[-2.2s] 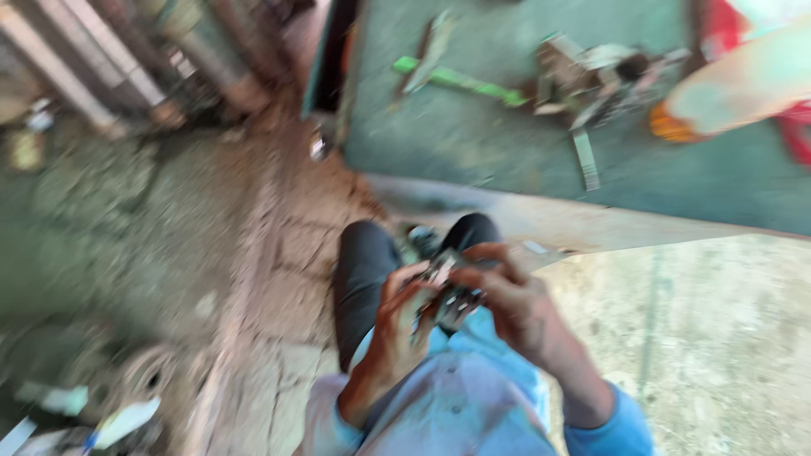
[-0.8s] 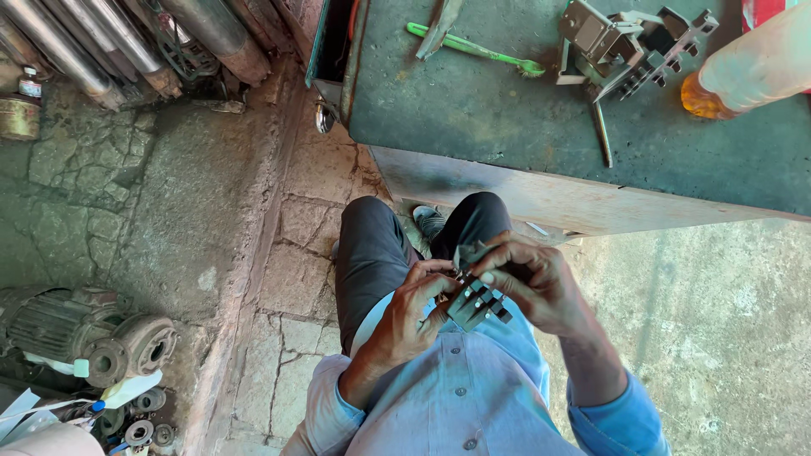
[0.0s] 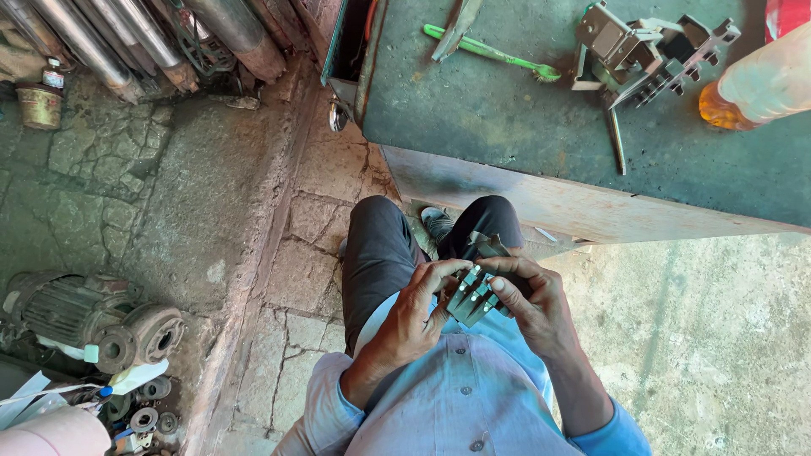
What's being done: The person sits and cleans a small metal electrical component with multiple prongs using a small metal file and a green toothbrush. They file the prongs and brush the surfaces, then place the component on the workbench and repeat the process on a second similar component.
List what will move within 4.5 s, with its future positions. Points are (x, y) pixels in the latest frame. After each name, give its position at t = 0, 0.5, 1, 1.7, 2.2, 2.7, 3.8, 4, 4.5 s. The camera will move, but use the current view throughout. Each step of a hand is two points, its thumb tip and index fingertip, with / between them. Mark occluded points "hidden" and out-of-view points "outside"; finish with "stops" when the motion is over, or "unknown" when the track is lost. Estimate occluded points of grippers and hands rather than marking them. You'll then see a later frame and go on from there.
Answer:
multi-pronged electrical contact block: (471, 295) (466, 298) (480, 291) (470, 289) (464, 288) (441, 285) (454, 290) (450, 294) (452, 286)
folded gray abrasive strip: (488, 246) (483, 248) (484, 250) (488, 243) (503, 266) (451, 271) (476, 267) (463, 279) (490, 270)
left hand: (458, 302)/(465, 263) (457, 310)/(462, 265) (456, 313)/(465, 256) (472, 321)/(474, 266) (477, 305)/(472, 277) (463, 299)/(458, 283) (458, 299)/(460, 282) (459, 300)/(457, 288) (458, 293)/(461, 275)
right hand: (492, 280)/(482, 267) (488, 290)/(473, 261) (471, 307)/(475, 271) (479, 317)/(488, 261) (515, 271)/(506, 255) (482, 302)/(461, 274) (502, 292)/(487, 268) (501, 299)/(481, 284) (512, 281)/(504, 272)

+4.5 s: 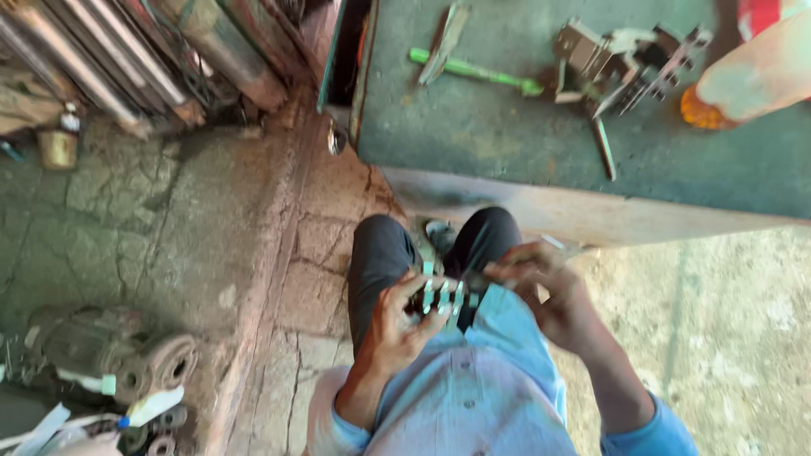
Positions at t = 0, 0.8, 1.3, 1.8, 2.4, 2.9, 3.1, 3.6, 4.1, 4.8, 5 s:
multi-pronged electrical contact block: (442, 298) (442, 299) (426, 295) (441, 288) (430, 292) (425, 296) (430, 285) (422, 295) stops
folded gray abrasive strip: (479, 279) (451, 282) (431, 281) (454, 268) (439, 273) (430, 281) (455, 267) (433, 283) (460, 270) (452, 275) (451, 275)
left hand: (448, 304)/(450, 285) (460, 305)/(455, 286) (448, 304)/(442, 281) (448, 300)/(442, 282) (448, 297)/(440, 282) (447, 299)/(437, 281) (440, 297)/(438, 271) (439, 301)/(437, 280) stops
right hand: (501, 288)/(492, 280) (483, 288)/(487, 272) (484, 309)/(457, 286) (483, 283)/(464, 262) (476, 301)/(449, 271) (475, 299)/(451, 275) (492, 285)/(465, 263) (481, 309)/(454, 284) (489, 277)/(473, 259) (486, 287)/(464, 265) (480, 285)/(459, 271)

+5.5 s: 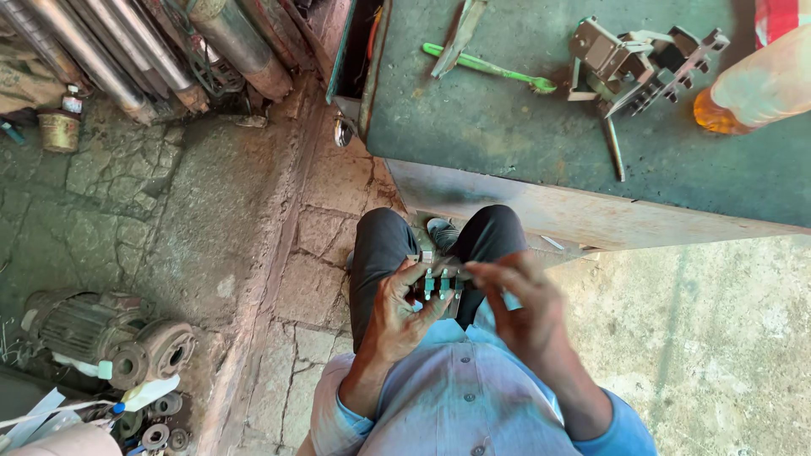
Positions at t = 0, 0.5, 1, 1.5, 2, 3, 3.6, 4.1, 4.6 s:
multi-pronged electrical contact block: (436, 284) (441, 283) (432, 293) (429, 293) (433, 273) (447, 272) (451, 265) (448, 267) (447, 286)
folded gray abrasive strip: (457, 269) (469, 264) (437, 277) (432, 279) (473, 260) (461, 286) (444, 289) (463, 281) (453, 274)
left hand: (452, 293)/(450, 275) (453, 293)/(449, 273) (453, 294)/(450, 277) (453, 297)/(451, 272) (449, 288)/(443, 268) (440, 285)/(448, 254) (443, 287)/(456, 256) (444, 289)/(451, 258) (450, 290)/(453, 263)
right hand: (483, 280)/(473, 263) (492, 277)/(486, 260) (472, 301)/(455, 279) (470, 306)/(452, 274) (495, 270)/(484, 256) (483, 301)/(463, 270) (474, 303)/(462, 274) (488, 296)/(475, 265) (485, 287)/(473, 269)

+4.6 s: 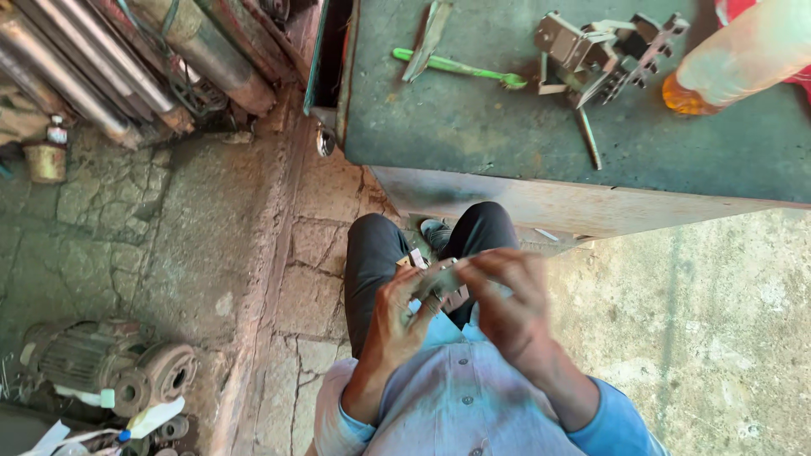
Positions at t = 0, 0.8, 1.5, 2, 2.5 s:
multi-pronged electrical contact block: (441, 289) (422, 279) (416, 281) (420, 263) (412, 261)
folded gray abrasive strip: (445, 277) (505, 236) (441, 244) (478, 230) (476, 244)
left hand: (444, 293)/(445, 266) (416, 285)/(428, 267) (394, 278)/(424, 265) (432, 284)/(410, 237) (407, 271)/(389, 234)
right hand: (478, 288)/(464, 271) (507, 252)/(498, 246) (453, 259)/(441, 264) (480, 245)/(469, 250) (480, 261)/(467, 258)

